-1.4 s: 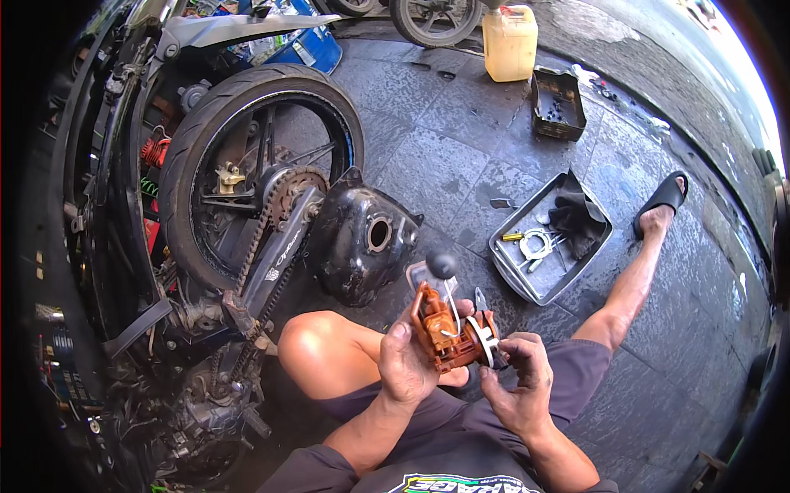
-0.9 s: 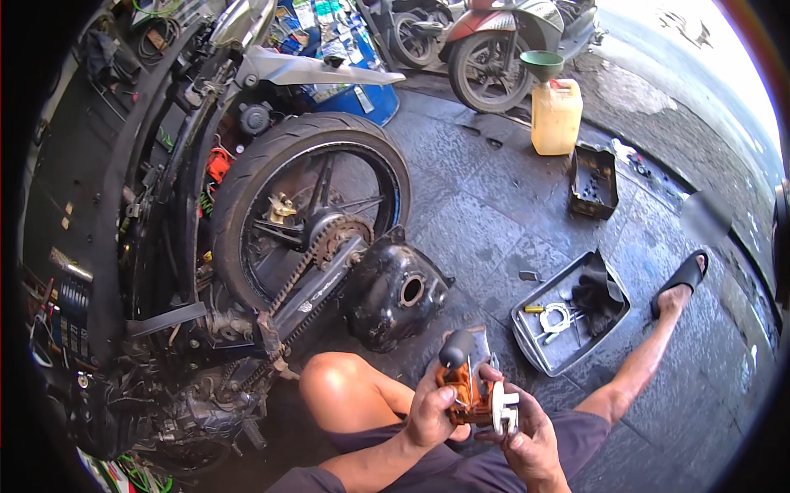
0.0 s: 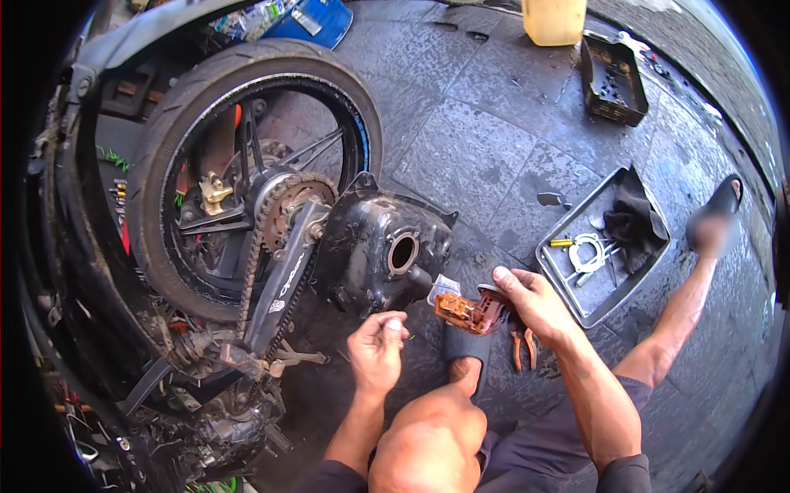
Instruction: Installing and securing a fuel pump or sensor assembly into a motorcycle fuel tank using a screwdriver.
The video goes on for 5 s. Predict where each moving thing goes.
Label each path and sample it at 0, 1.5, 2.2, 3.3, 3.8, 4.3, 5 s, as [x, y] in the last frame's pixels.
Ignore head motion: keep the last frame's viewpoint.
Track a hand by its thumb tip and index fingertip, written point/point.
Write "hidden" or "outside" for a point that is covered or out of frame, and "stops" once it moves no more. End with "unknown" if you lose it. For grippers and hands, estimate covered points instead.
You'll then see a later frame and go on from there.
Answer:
orange fuel pump assembly with white cap: [469, 311] [443, 236] [424, 259] [414, 251] [416, 254] [416, 254] [414, 267]
left hand: [397, 319]/[404, 315] [423, 295]/[423, 274] [395, 302]/[394, 295] [408, 287]/[356, 264] [403, 284]/[360, 259] [392, 280]/[361, 260] [384, 282]/[357, 259]
right hand: [497, 266]/[492, 286] [480, 197]/[469, 236] [465, 244]/[445, 261] [429, 252]/[443, 253] [431, 249]/[438, 259] [423, 270]/[438, 264] [453, 264]/[440, 273]

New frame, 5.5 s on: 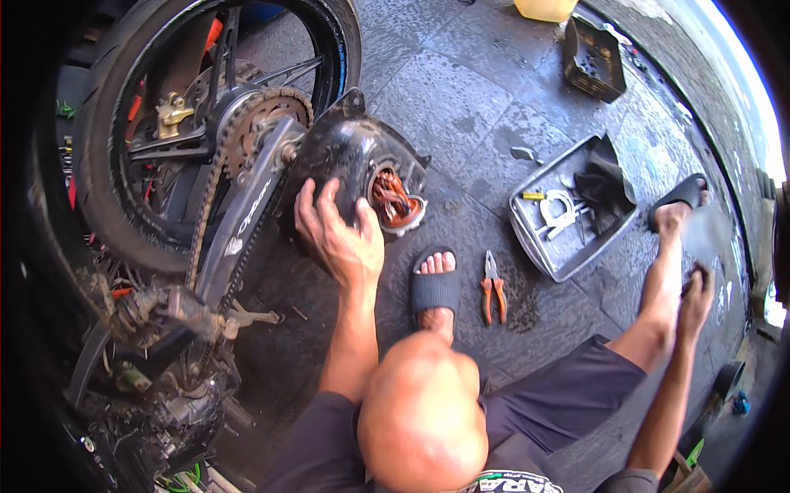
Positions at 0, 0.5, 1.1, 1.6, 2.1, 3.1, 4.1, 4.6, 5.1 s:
orange fuel pump assembly with white cap: [396, 203] [396, 203] [396, 203] [395, 203] [392, 194] [393, 191] [389, 189] [394, 187] [387, 189]
left hand: [358, 203]/[334, 182] [362, 197]/[337, 173] [363, 216]/[338, 192] [358, 221]/[333, 195] [361, 220]/[336, 194] [362, 212]/[332, 193] [357, 209]/[331, 192] [365, 210]/[334, 192] [341, 212]/[318, 194]
right hand: [693, 271]/[690, 261] [569, 326]/[553, 335] [462, 293]/[481, 211] [389, 253]/[409, 196] [392, 236]/[396, 182] [372, 222]/[408, 180] [366, 218]/[405, 179] [377, 194]/[403, 188] [531, 213]/[545, 203]

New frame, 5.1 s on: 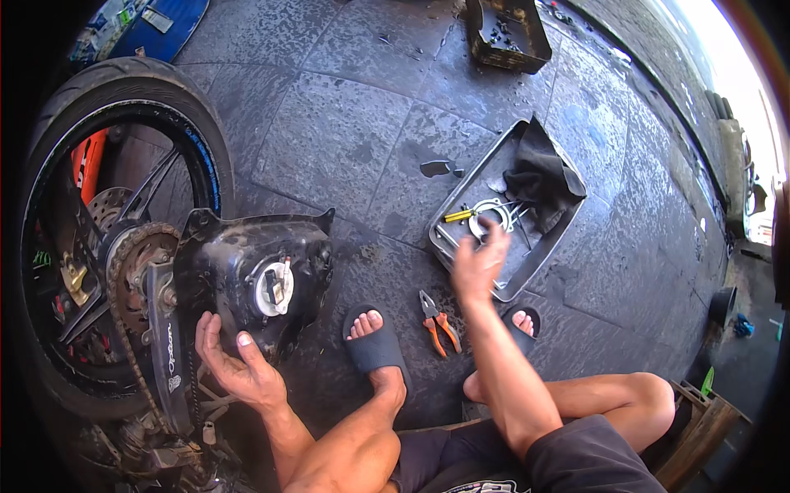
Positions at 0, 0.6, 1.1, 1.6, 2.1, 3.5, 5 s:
metal retaining ring: [489, 218] [444, 248] [279, 278] [276, 291] stops
left hand: [238, 334]/[213, 318] [233, 364]/[225, 348] [276, 334]/[251, 323] [275, 317]/[251, 295] [251, 309]/[244, 303] [260, 324]/[229, 295] [388, 300]/[394, 295]
right hand: [452, 240]/[466, 222] [456, 251]/[457, 247] [315, 283]/[301, 283] [299, 306]/[303, 302] [301, 292]/[296, 289] [303, 315]/[307, 266] [479, 215]/[485, 209]

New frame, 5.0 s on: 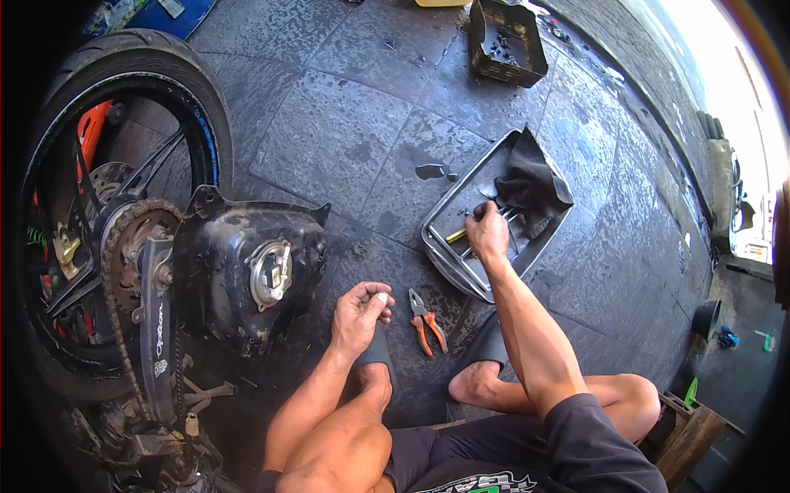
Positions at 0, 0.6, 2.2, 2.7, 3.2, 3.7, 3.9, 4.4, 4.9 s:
black-handled screwdriver: [507, 230] [507, 230] [507, 230] [507, 230] [507, 230] [516, 232] [486, 243] [355, 326] [333, 341]
handful of small screws: hidden hidden hidden [384, 310] [385, 305] [381, 299] [365, 308] [349, 317] hidden
left hand: [381, 293]/[386, 290] [376, 297]/[380, 293] [370, 286]/[382, 302] [374, 286]/[389, 297] [379, 282]/[398, 289] [377, 292]/[385, 284] [356, 291]/[372, 295] [340, 314]/[352, 301] [332, 325]/[343, 309]
right hand: [471, 218]/[476, 213] [481, 224]/[483, 211] [462, 209]/[472, 202] [438, 246]/[434, 235] [421, 268]/[423, 257] [515, 233]/[523, 226] [482, 240]/[483, 234] [378, 322]/[380, 316] [365, 336]/[365, 328]

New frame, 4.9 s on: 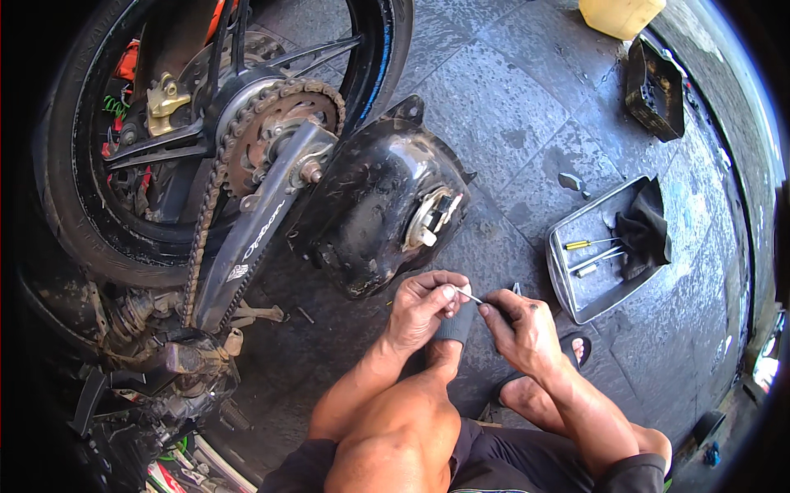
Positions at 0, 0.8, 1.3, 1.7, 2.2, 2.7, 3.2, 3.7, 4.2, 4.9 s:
black-handled screwdriver: [486, 306] [434, 272] [441, 284] [444, 287] [436, 282] [470, 287] [474, 297] [467, 297] [478, 278] [481, 259]
handful of small screws: hidden hidden hidden hidden hidden [450, 290] [452, 286] [452, 288] [448, 273] [426, 276]
left hand: [453, 290]/[467, 278] [427, 262]/[442, 249] [426, 260]/[440, 257] [432, 255]/[452, 255] [431, 255]/[451, 254] [436, 255]/[469, 259] [440, 258]/[457, 255] [439, 259]/[452, 261] [432, 244]/[452, 240] [419, 247]/[430, 233]
right hand: [484, 312]/[485, 304] [446, 275]/[451, 268] [458, 286]/[469, 280] [454, 291]/[468, 285] [449, 280]/[465, 281] [484, 294]/[492, 298] [483, 302]/[493, 305] [473, 302]/[482, 304] [470, 283]/[473, 290] [461, 260]/[467, 264]

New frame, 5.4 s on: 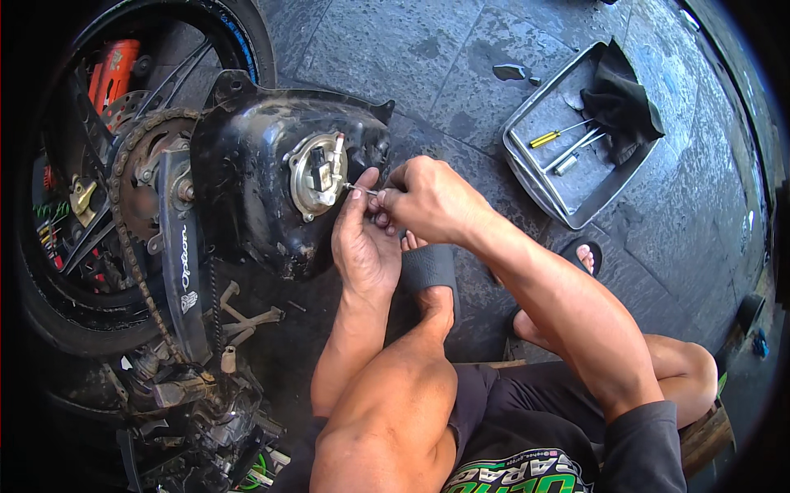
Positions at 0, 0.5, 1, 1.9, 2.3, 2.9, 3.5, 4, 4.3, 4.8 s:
black-handled screwdriver: [380, 194] [387, 195] [382, 192] [400, 192] [436, 215] [423, 215] [405, 192] [391, 162] [390, 156] [384, 148]
handful of small screws: hidden hidden hidden [399, 213] [401, 213] [404, 214] [390, 189] hidden hidden hidden
left hand: [353, 189]/[370, 173] [359, 182]/[375, 179] [362, 185]/[384, 182] [390, 197]/[406, 192] [388, 190]/[417, 209] [379, 188]/[408, 186] [356, 170]/[388, 156] [350, 156]/[368, 135] [354, 154]/[369, 132] [366, 150]/[377, 139]
right hand: [386, 194]/[398, 202] [392, 205]/[410, 202] [392, 203]/[412, 197] [407, 200]/[425, 202] [440, 219]/[456, 220] [426, 221]/[441, 225] [408, 196]/[424, 196] [396, 168]/[409, 165] [392, 162]/[398, 155] [389, 151]/[407, 148]

